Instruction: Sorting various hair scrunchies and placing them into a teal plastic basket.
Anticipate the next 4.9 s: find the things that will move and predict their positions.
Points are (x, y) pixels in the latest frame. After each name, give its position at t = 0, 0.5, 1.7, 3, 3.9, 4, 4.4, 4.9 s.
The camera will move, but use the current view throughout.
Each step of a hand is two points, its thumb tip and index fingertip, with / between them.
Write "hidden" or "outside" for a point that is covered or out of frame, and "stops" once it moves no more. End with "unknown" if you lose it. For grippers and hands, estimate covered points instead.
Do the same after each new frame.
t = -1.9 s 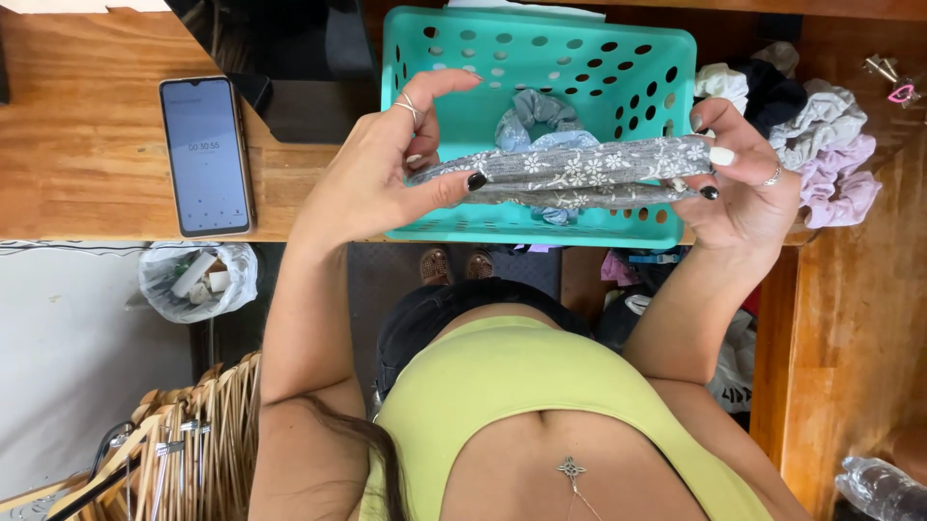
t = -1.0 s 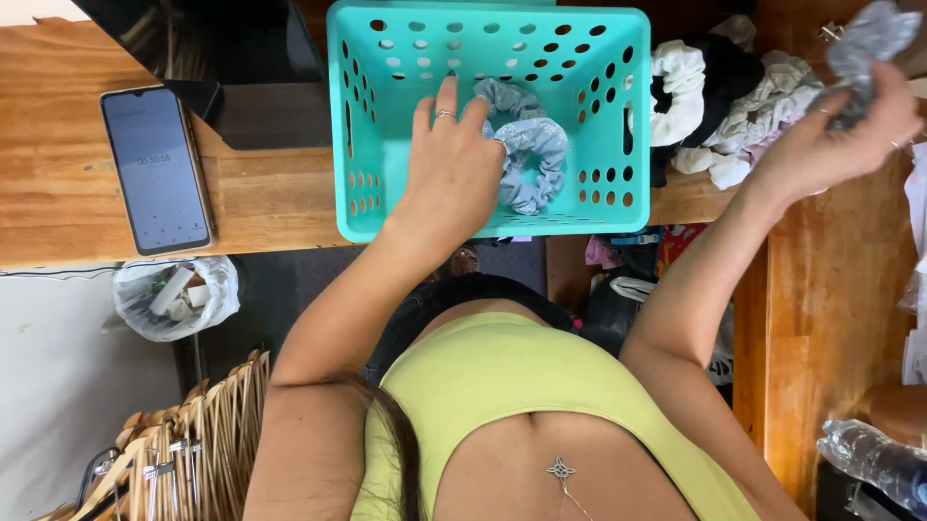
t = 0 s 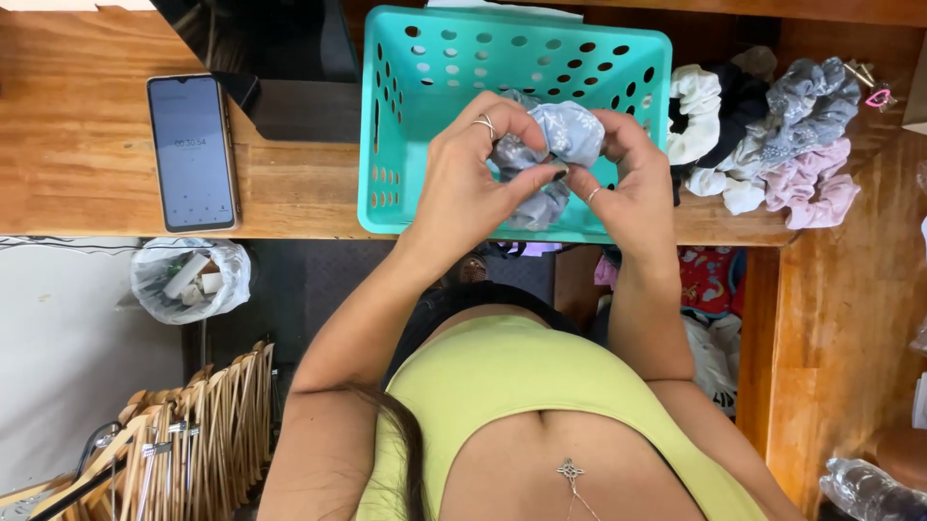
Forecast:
light blue floral scrunchie: (547, 156) (534, 161) (547, 160) (728, 109) (738, 115) stops
light blue floral scrunchie: (521, 101) (521, 101) (521, 101) (523, 134) (584, 150) (586, 162) (608, 164) (624, 177)
left hand: (558, 166)/(540, 146) (440, 143)/(444, 95) (424, 138)/(455, 99) (501, 194)/(506, 191) (560, 164)/(589, 144) (557, 168)/(589, 144) (505, 158)/(543, 93) (452, 153)/(499, 120)
right hand: (565, 168)/(579, 121) (623, 166)/(650, 117) (642, 176)/(652, 116) (712, 130)/(759, 71) (580, 168)/(606, 115) (597, 161)/(613, 142) (667, 176)/(675, 116) (748, 177)/(789, 140)

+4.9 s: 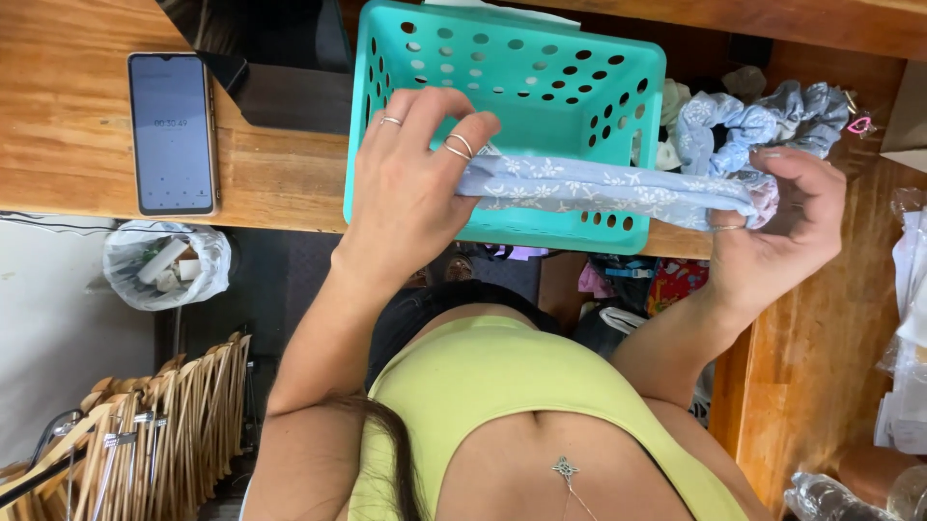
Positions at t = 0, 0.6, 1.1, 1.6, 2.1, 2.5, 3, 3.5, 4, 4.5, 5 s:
light blue floral scrunchie: (720, 133) (720, 133) (720, 133) (720, 133) (720, 133) (798, 127) (593, 182) (466, 141) (472, 97) (460, 116) (442, 101)
light blue floral scrunchie: (608, 188) (789, 177) (840, 197) stops
cream scrunchie: (672, 116) (672, 116) (672, 116) (672, 116) (672, 116) (672, 116) (672, 116) (672, 116) (672, 116) (682, 104) (644, 163)
left hand: (437, 153)/(486, 122) (533, 199)/(543, 189) (521, 212)/(532, 190) (513, 226)/(517, 142) (526, 237)/(527, 152) (562, 229)/(569, 159) (554, 173)/(553, 99) (437, 93)/(476, 99) (440, 128)/(446, 107) (422, 136)/(427, 144) (608, 230)/(627, 99)
right hand: (729, 196)/(771, 162) (838, 196)/(871, 166) (863, 220)/(878, 208) (879, 181)/outside (674, 170)/(758, 113) (831, 139)/(831, 144) (672, 175)/(675, 145) (734, 118)/(756, 108) (713, 135)/(716, 127) (681, 141)/(673, 138) (708, 151)/(717, 148)

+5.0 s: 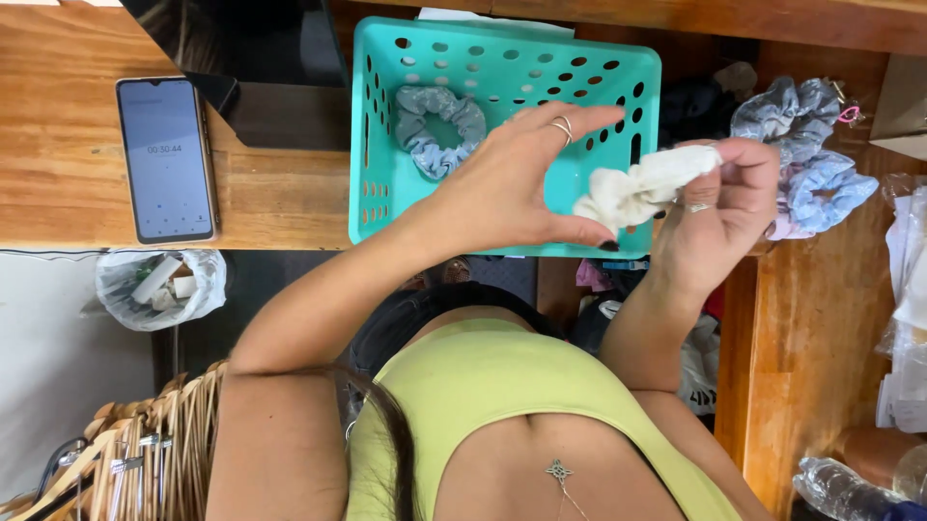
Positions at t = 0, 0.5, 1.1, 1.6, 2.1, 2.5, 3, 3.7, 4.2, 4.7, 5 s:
gray floral scrunchie: (786, 116) (786, 116) (786, 116) (786, 116) (786, 116) (786, 116) (786, 116) (786, 116) (786, 116) (783, 126) (849, 136)
cream scrunchie: (645, 185) (589, 180) (512, 136) (527, 127) (517, 137) stops
black scrunchie: (695, 110) (695, 110) (695, 110) (695, 110) (695, 110) (716, 117) (584, 224) (444, 182) (444, 186) (454, 184) (454, 184)
left hand: (609, 244)/(622, 113) (522, 138)/(561, 152) (483, 106)/(493, 120) (495, 158)/(515, 135) (533, 213)/(535, 173) (547, 230)/(549, 188) (560, 218)/(594, 147) (420, 181)/(434, 201) (437, 223)/(420, 214) (508, 296)/(497, 219) (488, 209)/(468, 168)
right hand: (704, 162)/(712, 157) (634, 145)/(646, 139) (744, 154)/(776, 138) (698, 184)/(695, 133) (665, 161)/(705, 127) (743, 123)/(748, 107) (625, 191)/(611, 176) (661, 147)/(670, 137) (813, 148)/(809, 151) (733, 178)/(760, 154) (861, 158)/(892, 147)

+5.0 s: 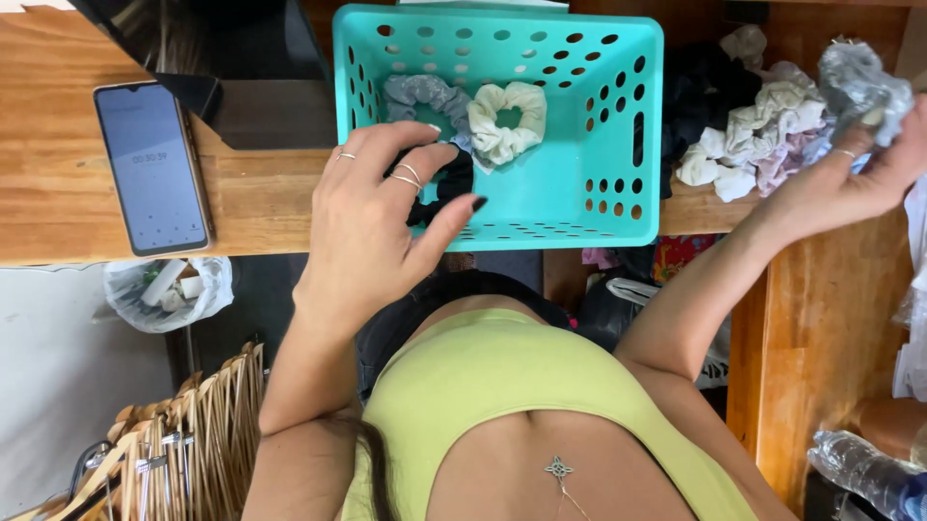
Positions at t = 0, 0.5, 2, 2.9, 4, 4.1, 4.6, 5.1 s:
gray floral scrunchie: (863, 90) (505, 152) (505, 190) stops
black scrunchie: (698, 90) (698, 90) (698, 90) (580, 170) (556, 117) stops
pale gray patterned scrunchie: (775, 116) (775, 116) (775, 116) (775, 116) (775, 116) (775, 116) (775, 116) (856, 80)
left hand: (471, 195)/(448, 152) (448, 175)/(448, 143) (559, 293)/(559, 213) (550, 159)/(559, 133) (529, 192)/(522, 159) (522, 196)/(511, 160) (535, 194)/(525, 174) (529, 177)/(548, 142)
right hand: (876, 113)/(910, 99) (542, 167)/(525, 151) (673, 143)/(672, 135) (619, 146)/(620, 108) (689, 56)/(659, 36) (731, 88)/(720, 84) (744, 128)/(780, 109) (851, 120)/(851, 135)

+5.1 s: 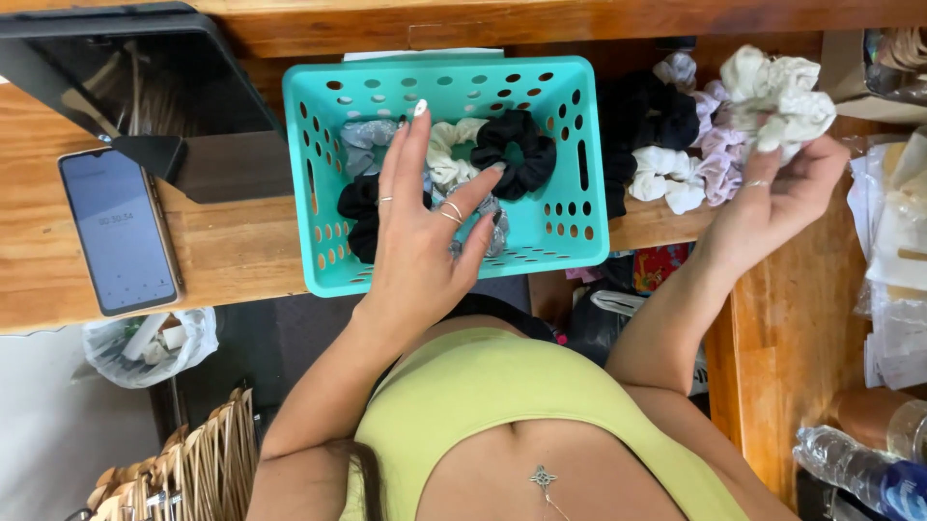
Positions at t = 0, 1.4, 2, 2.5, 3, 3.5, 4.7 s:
pale gray patterned scrunchie: (773, 98) (509, 210) (520, 207) stops
white scrunchie: (666, 178) (666, 178) (658, 173) (693, 150) (547, 216) (421, 156) (387, 133)
left hand: (487, 207)/(500, 174) (518, 237)/(496, 205) (511, 248)/(489, 195) (508, 229)/(473, 162) (513, 247)/(517, 189) (376, 140)/(402, 123) (391, 190)/(385, 149)
right hand: (779, 134)/(781, 147) (528, 202)/(522, 196) (674, 190)/(675, 162) (718, 160)/(723, 135) (573, 207)/(582, 180) (618, 177)/(632, 142) (670, 160)/(683, 154)

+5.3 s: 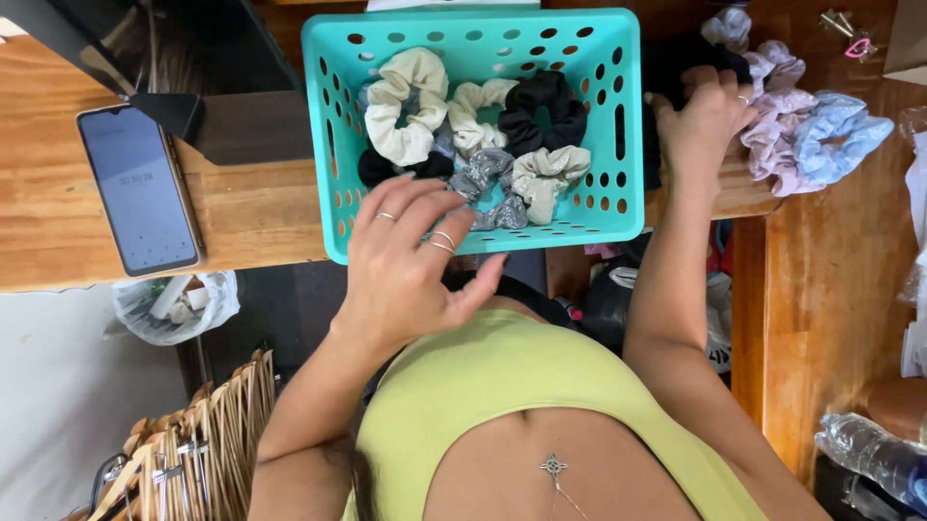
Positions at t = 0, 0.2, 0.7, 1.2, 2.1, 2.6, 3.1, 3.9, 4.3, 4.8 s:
black scrunchie: (695, 69) (744, 67) (637, 137) (494, 163) (400, 182) (370, 185) stops
beige satin scrunchie: (727, 29) (727, 29) (727, 29) (727, 29) (727, 29) (705, 54) (812, 32) (506, 122) (490, 127) (494, 108)
left hand: (501, 252)/(470, 218) (444, 203)/(428, 188) (472, 173)/(464, 132) (431, 143)/(436, 101) (451, 189)/(442, 182) (502, 282)/(470, 278) (508, 212)/(495, 199) (491, 133)/(488, 59) (509, 192)/(489, 74) (523, 251)/(505, 163)
right hand: (652, 99)/(684, 80) (748, 74)/(765, 68) (683, 110)/(700, 79) (528, 145)/(540, 108) (831, 67)/(834, 56) (705, 105)/(703, 67) (853, 51)/(876, 50) (555, 134)/(555, 92) (530, 87)/(501, 76) (542, 77)/(558, 79)

